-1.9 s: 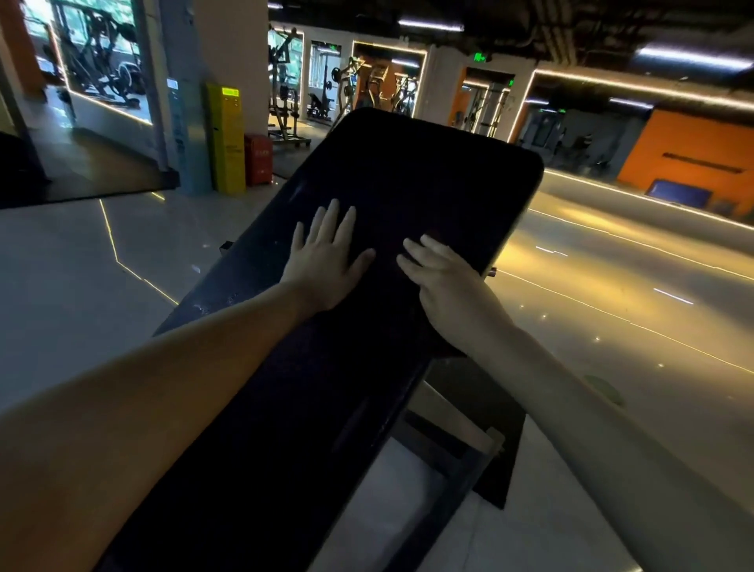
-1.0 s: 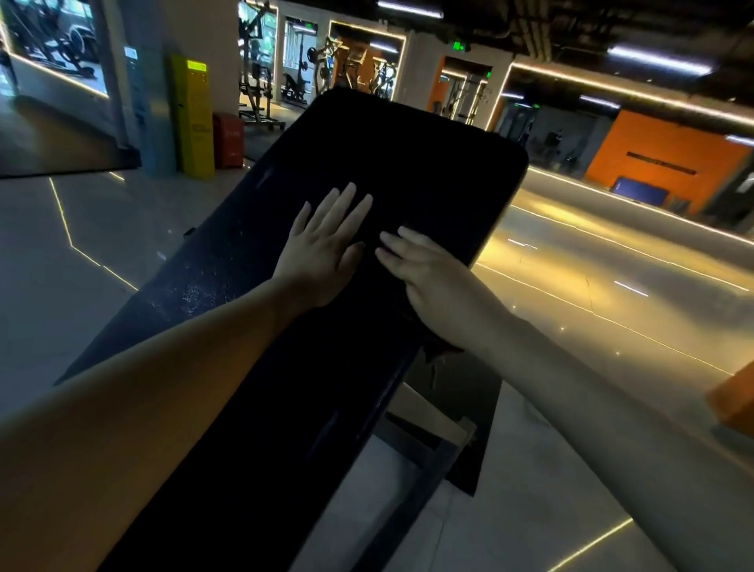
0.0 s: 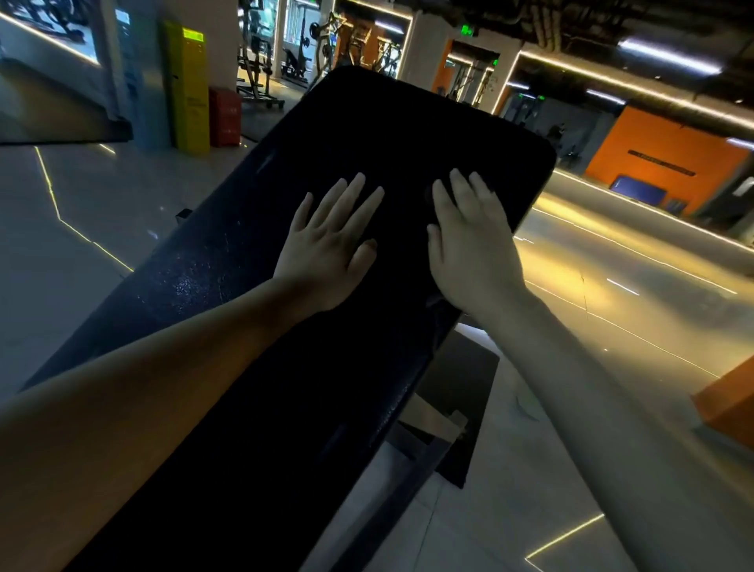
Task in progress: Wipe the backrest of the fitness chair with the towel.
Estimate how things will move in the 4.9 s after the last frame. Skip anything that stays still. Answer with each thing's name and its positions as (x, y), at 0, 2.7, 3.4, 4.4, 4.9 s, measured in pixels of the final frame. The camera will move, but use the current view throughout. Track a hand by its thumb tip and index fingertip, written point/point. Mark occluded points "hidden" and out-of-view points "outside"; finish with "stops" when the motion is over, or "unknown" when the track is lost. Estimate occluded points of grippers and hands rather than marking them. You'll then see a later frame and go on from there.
dark towel: (459, 250) (434, 257) (417, 191) (436, 209) (407, 358)
left hand: (371, 242)/(376, 188) (376, 243)/(371, 188) (371, 235)/(368, 183) (364, 232)/(363, 185) (361, 233)/(361, 186)
right hand: (433, 220)/(445, 173) (398, 246)/(420, 195) (389, 165)/(398, 126) (416, 191)/(429, 150) (369, 335)/(361, 294)

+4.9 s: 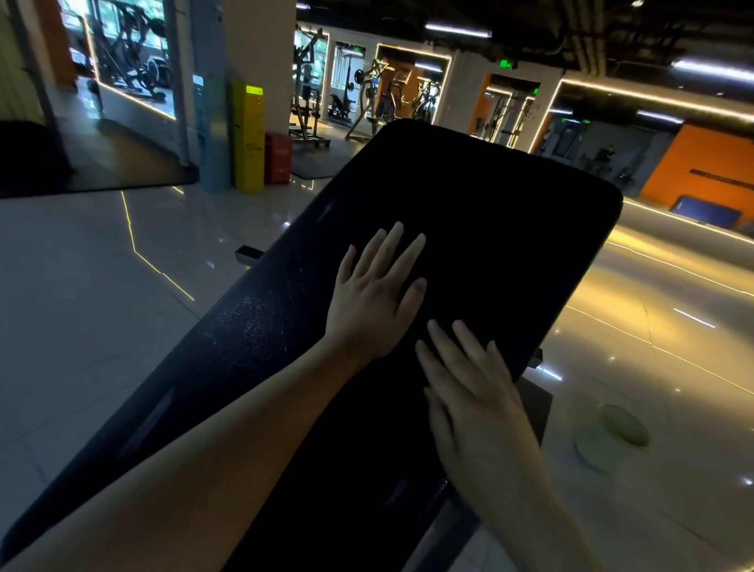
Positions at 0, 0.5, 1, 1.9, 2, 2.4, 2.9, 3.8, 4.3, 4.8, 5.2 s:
dark towel: (469, 413) (503, 362) (433, 473) (413, 535) (437, 500) (483, 390) outside outside (464, 441) outside (492, 411)
left hand: (419, 280)/(417, 233) (418, 280)/(417, 232) (420, 277)/(417, 232) (349, 409)/(351, 340) (341, 421)/(344, 348) (323, 457)/(321, 381) (311, 489)/(318, 414) (302, 486)/(309, 416) stops
right hand: (429, 387)/(419, 342) (480, 317)/(487, 280) (416, 453)/(390, 406) (387, 517)/(367, 462) (412, 474)/(388, 429) (472, 363)/(475, 318) outside/(303, 547) outside/(302, 559) (457, 420)/(460, 365) outside/(324, 535) (487, 382)/(489, 333)

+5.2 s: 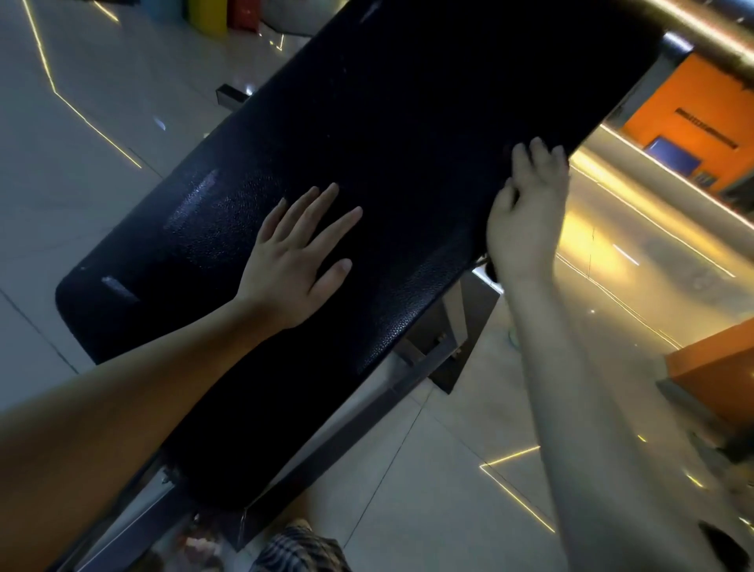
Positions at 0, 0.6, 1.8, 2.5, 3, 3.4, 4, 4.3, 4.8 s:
dark towel: (509, 218) (440, 274) (511, 212) (444, 291) (416, 318) (398, 347) (412, 310) (372, 355) (478, 207)
right hand: (515, 188)/(522, 152) (430, 230)/(431, 186) (518, 176)/(530, 136) (429, 267)/(424, 219) (397, 296)/(399, 248) (382, 325)/(360, 277) (393, 277)/(407, 224) (353, 318)/(350, 279) (481, 173)/(491, 132)

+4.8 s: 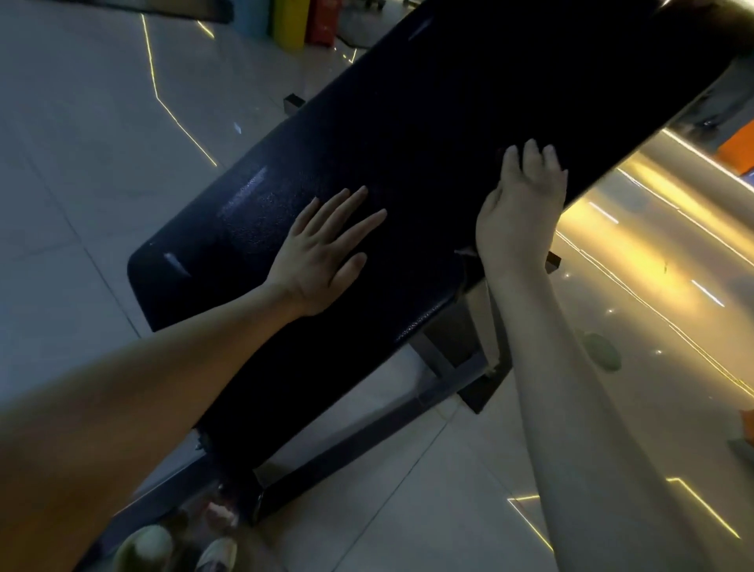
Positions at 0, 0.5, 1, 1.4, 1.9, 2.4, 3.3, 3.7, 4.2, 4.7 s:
dark towel: (504, 218) (409, 320) (406, 294) (389, 300) (424, 283) (349, 347) (363, 335) (426, 273) (332, 357) (418, 304)
left hand: (363, 251)/(377, 211) (362, 252)/(377, 211) (356, 251)/(376, 210) (357, 249)/(375, 208) (357, 251)/(377, 210) (348, 314)/(376, 215) (317, 341)/(373, 220) (302, 343)/(374, 222) (301, 347)/(359, 227) (250, 366)/(329, 249)
right hand: (508, 185)/(523, 145) (400, 286)/(421, 236) (417, 253)/(439, 205) (391, 269)/(424, 230) (441, 250)/(471, 207) (350, 319)/(373, 274) (350, 320)/(369, 273) (435, 238)/(445, 194) (324, 338)/(339, 291) (424, 279)/(428, 236)

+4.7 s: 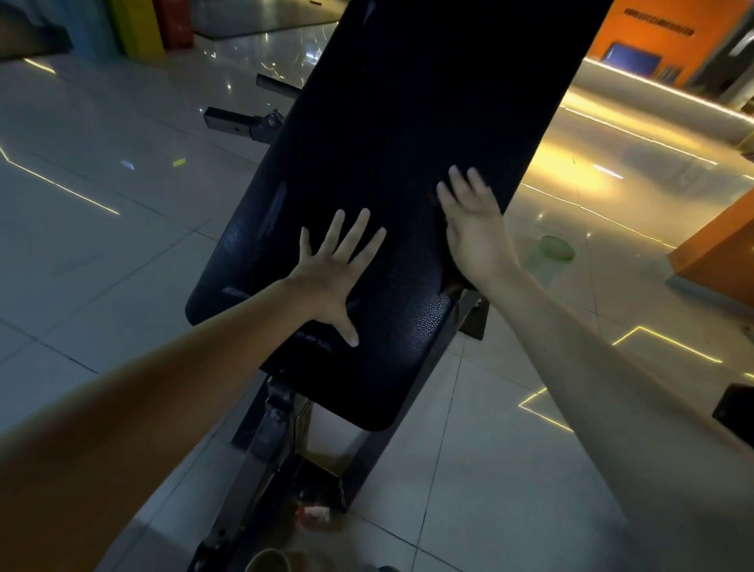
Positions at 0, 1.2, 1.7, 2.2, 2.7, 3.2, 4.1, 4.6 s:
dark towel: (462, 245) (422, 315) (418, 350) (391, 368) (425, 307) (351, 416) (350, 394) (441, 263)
left hand: (354, 348)/(377, 228) (349, 356)/(375, 233) (342, 355)/(376, 231) (311, 367)/(367, 248) (295, 374)/(351, 258) (296, 373)/(338, 258) (296, 373)/(331, 254) (296, 377)/(332, 254)
right hand: (461, 224)/(450, 188) (414, 298)/(413, 260) (410, 322)/(394, 287) (379, 350)/(373, 307) (413, 279)/(398, 250) (336, 415)/(309, 378) (337, 393)/(317, 353) (434, 233)/(417, 206)

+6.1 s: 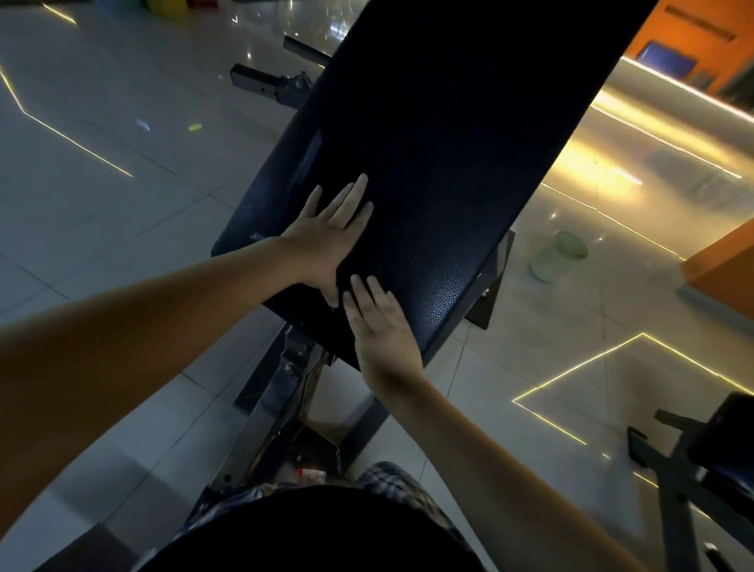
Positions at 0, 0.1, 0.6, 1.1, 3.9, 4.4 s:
dark towel: (379, 340) (389, 316) (435, 161) (423, 286) (487, 52) (508, 92)
left hand: (340, 304)/(368, 195) (350, 289)/(370, 176) (396, 251)/(383, 134) (402, 252)/(382, 135) (446, 138)/(457, 19) (466, 100)/outside
right hand: (367, 332)/(351, 297) (376, 301)/(362, 270) (432, 135)/(429, 87) (409, 259)/(402, 226) (481, 14)/outside (522, 60)/(526, 13)

